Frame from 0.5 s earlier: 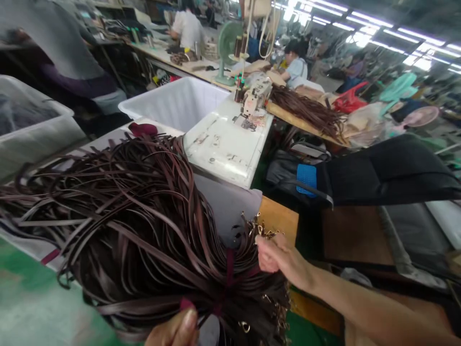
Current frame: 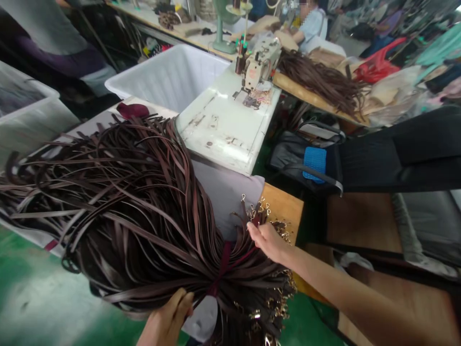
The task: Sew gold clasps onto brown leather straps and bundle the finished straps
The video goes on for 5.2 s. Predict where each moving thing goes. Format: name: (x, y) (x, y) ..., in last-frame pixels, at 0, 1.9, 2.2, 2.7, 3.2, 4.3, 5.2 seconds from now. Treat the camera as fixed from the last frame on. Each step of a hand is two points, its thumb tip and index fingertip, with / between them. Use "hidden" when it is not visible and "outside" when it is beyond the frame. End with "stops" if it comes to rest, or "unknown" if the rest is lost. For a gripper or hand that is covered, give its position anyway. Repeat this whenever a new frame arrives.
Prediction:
bundle of brown leather straps with gold clasps: (144, 221) (144, 221) (144, 221) (144, 221) (144, 221) (144, 230) (135, 234)
maroon ribbon: (222, 267) (212, 250) (204, 270) (213, 299) (223, 282) (206, 312) (207, 325)
left hand: (193, 295)/(189, 310) (225, 272)/(218, 293) (223, 276)/(217, 298) (209, 278)/(209, 294) (231, 299)/(229, 281) (215, 295)/(210, 300) (213, 292)/(215, 296)
right hand: (249, 226)/(263, 246) (216, 268)/(221, 247) (227, 285)/(218, 285) (221, 291)/(214, 295) (226, 296)/(223, 303) (220, 301)/(214, 300) (219, 291)/(210, 291)

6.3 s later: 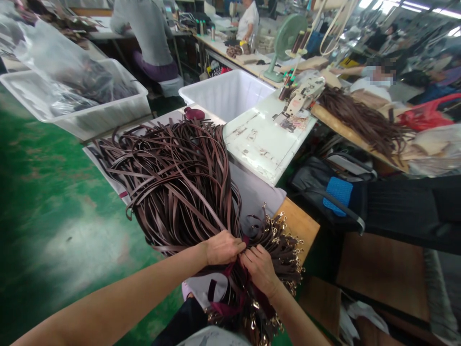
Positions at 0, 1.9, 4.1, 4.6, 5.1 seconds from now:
bundle of brown leather straps with gold clasps: (189, 197) (138, 160) (152, 152) (153, 152) (147, 151)
maroon ribbon: (238, 267) hidden hidden (181, 157) (181, 157)
maroon ribbon: (123, 194) hidden (210, 146) (153, 161) (148, 166)
left hand: (236, 254)/(239, 254) (111, 159)/(131, 155) unknown

